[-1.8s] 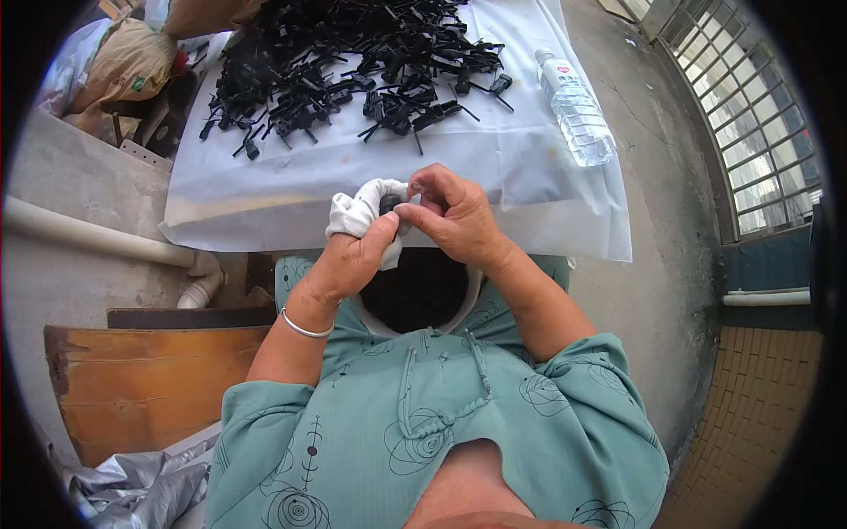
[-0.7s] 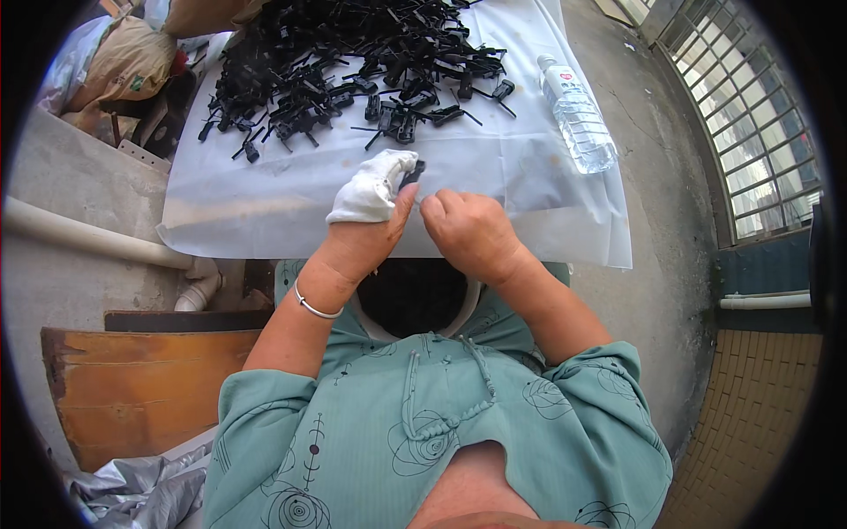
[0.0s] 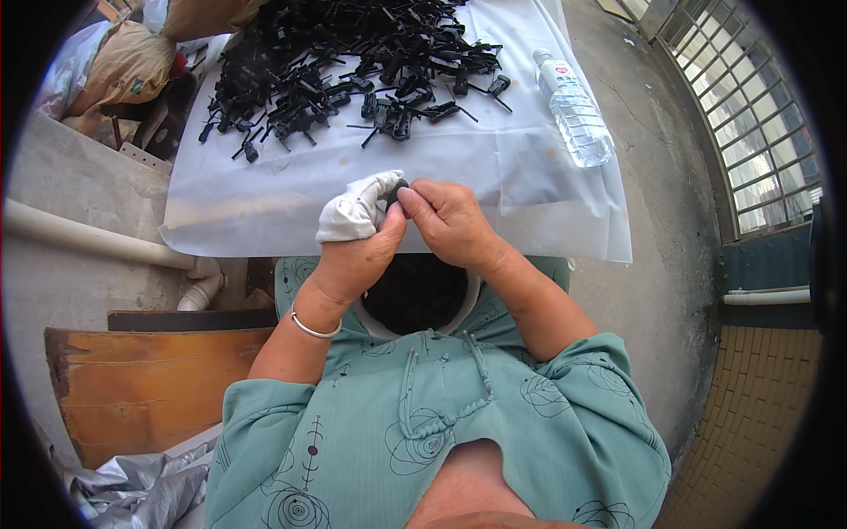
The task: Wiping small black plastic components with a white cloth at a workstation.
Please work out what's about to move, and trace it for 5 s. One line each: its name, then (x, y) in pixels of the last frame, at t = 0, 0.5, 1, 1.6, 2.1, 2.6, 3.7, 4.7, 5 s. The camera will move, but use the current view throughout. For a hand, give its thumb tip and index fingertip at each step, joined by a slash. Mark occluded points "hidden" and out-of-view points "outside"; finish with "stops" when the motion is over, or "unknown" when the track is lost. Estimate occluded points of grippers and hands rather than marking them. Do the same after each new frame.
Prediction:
small black plastic component: (397, 192) (379, 191) (387, 200) (382, 200) hidden hidden hidden hidden hidden
small black plastic component: hidden hidden hidden hidden hidden (448, 144) (398, 198) (390, 206) (391, 209)
left hand: (398, 207)/(396, 185) (389, 201)/(383, 177) (392, 213)/(405, 191) (386, 213)/(390, 191) (391, 220)/(390, 190) (383, 173)/(393, 164) (399, 212)/(396, 184) (389, 218)/(391, 192) (389, 221)/(391, 195)
right hand: (401, 195)/(409, 209) (411, 191)/(409, 199) (402, 199)/(408, 198) (392, 202)/(394, 216) (397, 138)/(416, 126) (461, 126)/(455, 139) (402, 200)/(408, 216) (394, 205)/(392, 225) (392, 206)/(388, 228)

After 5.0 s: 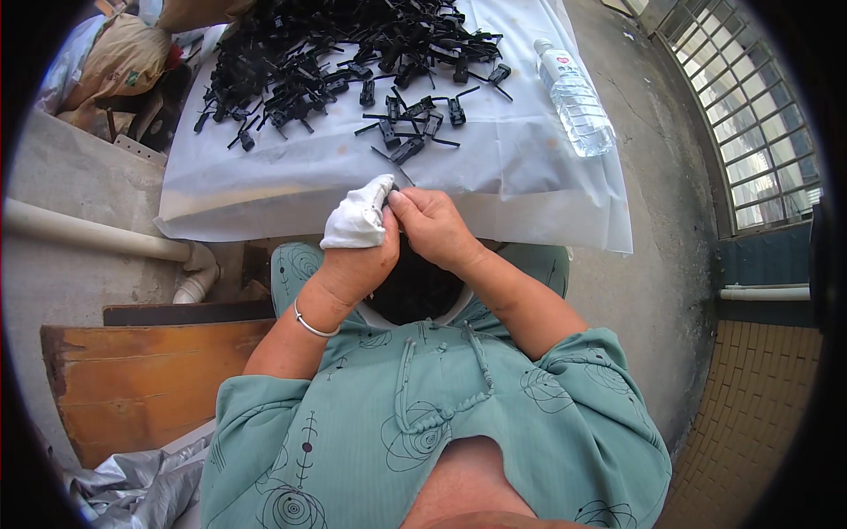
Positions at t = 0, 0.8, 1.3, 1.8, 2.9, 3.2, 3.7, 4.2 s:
small black plastic component: (408, 149) (408, 149) (408, 149) (383, 166) (388, 189) (370, 183) (392, 202) (390, 206)
left hand: (387, 208)/(389, 183) (388, 210)/(397, 186) (387, 215)/(391, 191) (367, 198)/(382, 197) (393, 206)/(388, 181) (379, 190)/(380, 167) (394, 216)/(404, 192) (396, 219)/(399, 197)
right hand: (390, 193)/(386, 216) (400, 209)/(403, 200) (391, 207)/(397, 219) (411, 193)/(416, 183) (396, 197)/(396, 211) (407, 204)/(412, 197) (399, 205)/(408, 213) (395, 208)/(400, 219)

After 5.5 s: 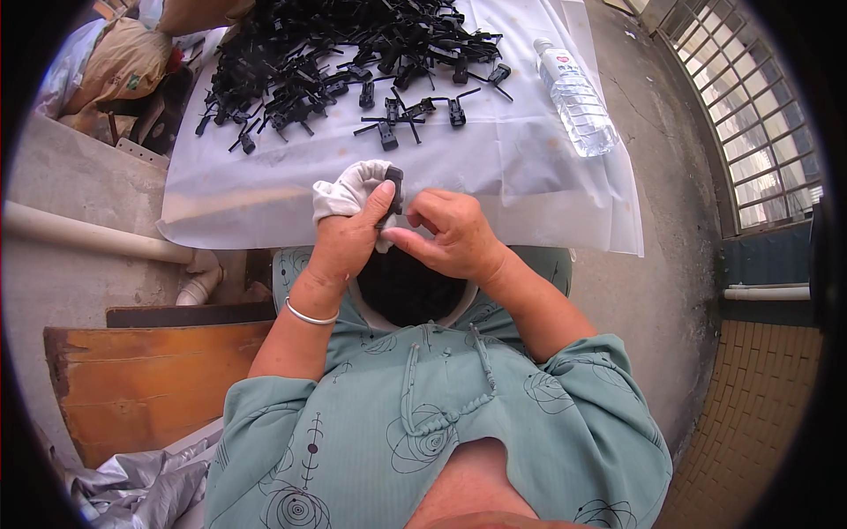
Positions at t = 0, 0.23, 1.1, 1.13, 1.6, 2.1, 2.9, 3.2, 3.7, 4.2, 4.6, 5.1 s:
small black plastic component: (394, 185) (395, 190) (372, 187) (371, 186) (382, 196) (385, 207) hidden hidden hidden hidden hidden hidden
small black plastic component: (420, 110) (420, 110) (420, 110) (420, 110) (420, 110) (420, 110) (405, 177) (394, 182) (379, 182) (389, 195) (384, 194) hidden
left hand: (392, 186)/(393, 178) (391, 189)/(396, 178) (381, 195)/(375, 175) (380, 194)/(375, 173) (387, 208)/(398, 183) (386, 212)/(390, 186) (399, 194)/(403, 172) (395, 195)/(395, 172) (390, 189)/(384, 156) (391, 209)/(408, 181) (388, 206)/(397, 184) (387, 211)/(385, 187)
right hand: (393, 235)/(418, 221) (385, 229)/(408, 220) (406, 206)/(410, 208) (406, 212)/(411, 210) (399, 205)/(405, 210) (398, 198)/(410, 209) (401, 189)/(415, 191) (410, 182)/(412, 202) (412, 188)/(418, 200) (399, 197)/(407, 191) (396, 200)/(401, 210) (412, 127)/(422, 125)

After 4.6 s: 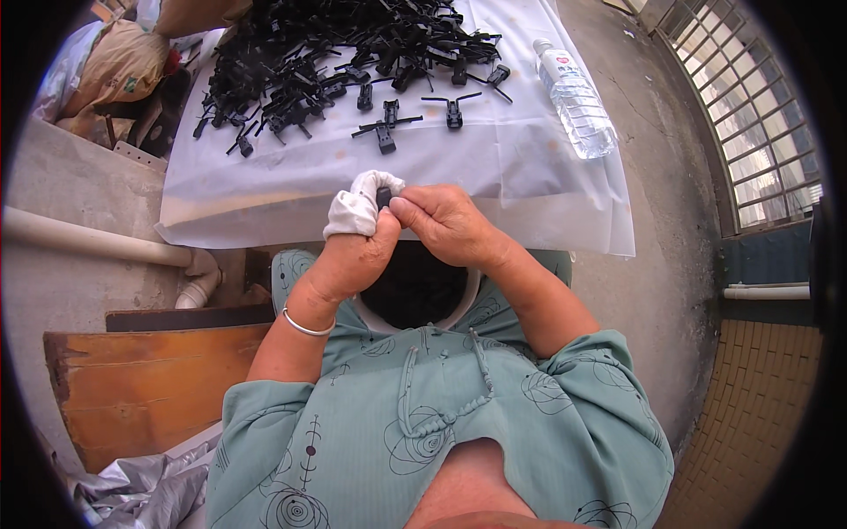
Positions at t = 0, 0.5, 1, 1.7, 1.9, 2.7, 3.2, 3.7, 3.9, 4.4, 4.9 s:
small black plastic component: (390, 111) (390, 111) (388, 164) (388, 184) (386, 191) (380, 192) (374, 203) hidden hidden hidden hidden
small black plastic component: (385, 139) (385, 139) (385, 139) (385, 139) (385, 139) (385, 139) (385, 139) (365, 168) (379, 196) (384, 183) (382, 194)
left hand: (388, 209)/(397, 187) (386, 214)/(385, 190) (388, 176)/(384, 154) (392, 198)/(387, 171) (387, 199)/(385, 172) (385, 204)/(400, 184) (379, 211)/(382, 188) (335, 183)/(352, 178) (365, 188)/(383, 181) (387, 193)/(385, 165) (384, 205)/(384, 178)
right hand: (396, 203)/(401, 213) (411, 129)/(422, 127) (406, 190)/(412, 185) (395, 183)/(396, 203) (389, 189)/(390, 209) (393, 199)/(402, 201) (379, 204)/(391, 218) (386, 174)/(384, 150) (397, 201)/(381, 175) (399, 178)/(405, 194) (389, 190)/(388, 209)

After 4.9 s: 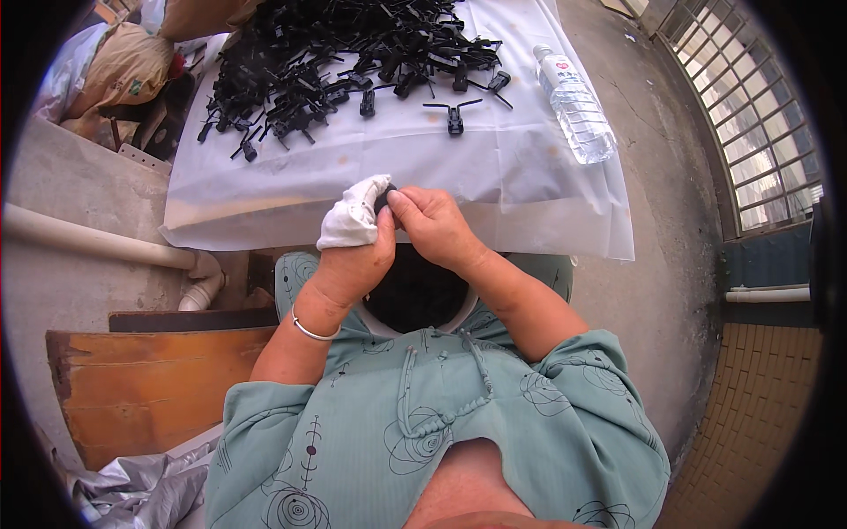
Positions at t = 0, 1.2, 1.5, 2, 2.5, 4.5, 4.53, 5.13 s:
small black plastic component: (454, 122) (454, 122) (454, 122) (451, 123) (401, 189) (380, 194) (380, 197) hidden
left hand: (386, 209)/(387, 182) (389, 206)/(398, 183) (389, 209)/(392, 186) (388, 209)/(394, 188) (402, 205)/(408, 180) (388, 206)/(390, 182) (391, 211)/(392, 187) (290, 96)/(276, 95)
right hand: (391, 194)/(391, 213) (400, 199)/(406, 205) (392, 201)/(399, 209) (443, 138)/(464, 127) (416, 193)/(425, 169) (389, 195)/(400, 207) (392, 197)/(402, 209) (478, 45)/(496, 54)

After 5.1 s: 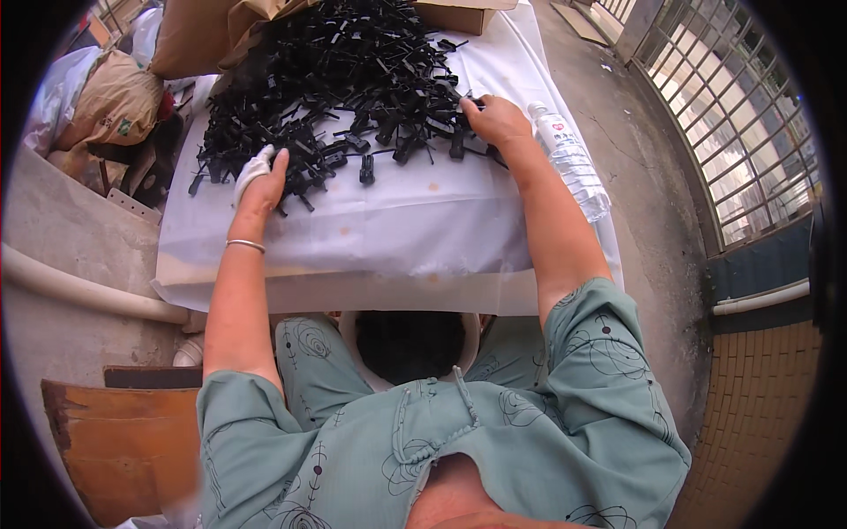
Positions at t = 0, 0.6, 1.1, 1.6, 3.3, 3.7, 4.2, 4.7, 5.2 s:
small black plastic component: hidden (448, 227) (448, 227) (430, 221) (365, 281) (381, 291) (405, 303) hidden hidden
small black plastic component: hidden hidden hidden hidden (451, 232) (451, 232) (451, 232) (402, 299) (389, 287)
bunch of black plastic components: (304, 165) (373, 188) (357, 200) stops
left hand: (282, 151)/(267, 148) (348, 196)/(342, 178) (323, 225)/(330, 210) (276, 242)/(279, 228) (374, 290)/(374, 262) (391, 306)/(397, 282) (402, 308)/(400, 273) (394, 277)/(403, 267) (392, 291)/(388, 266)
right hand: (469, 99)/(485, 106) (485, 176)/(492, 169) (485, 229)/(489, 223) (441, 224)/(444, 217) (412, 306)/(406, 291) (402, 303)/(409, 304) (434, 261)/(441, 263) (417, 299)/(403, 277) (403, 285)/(409, 293)

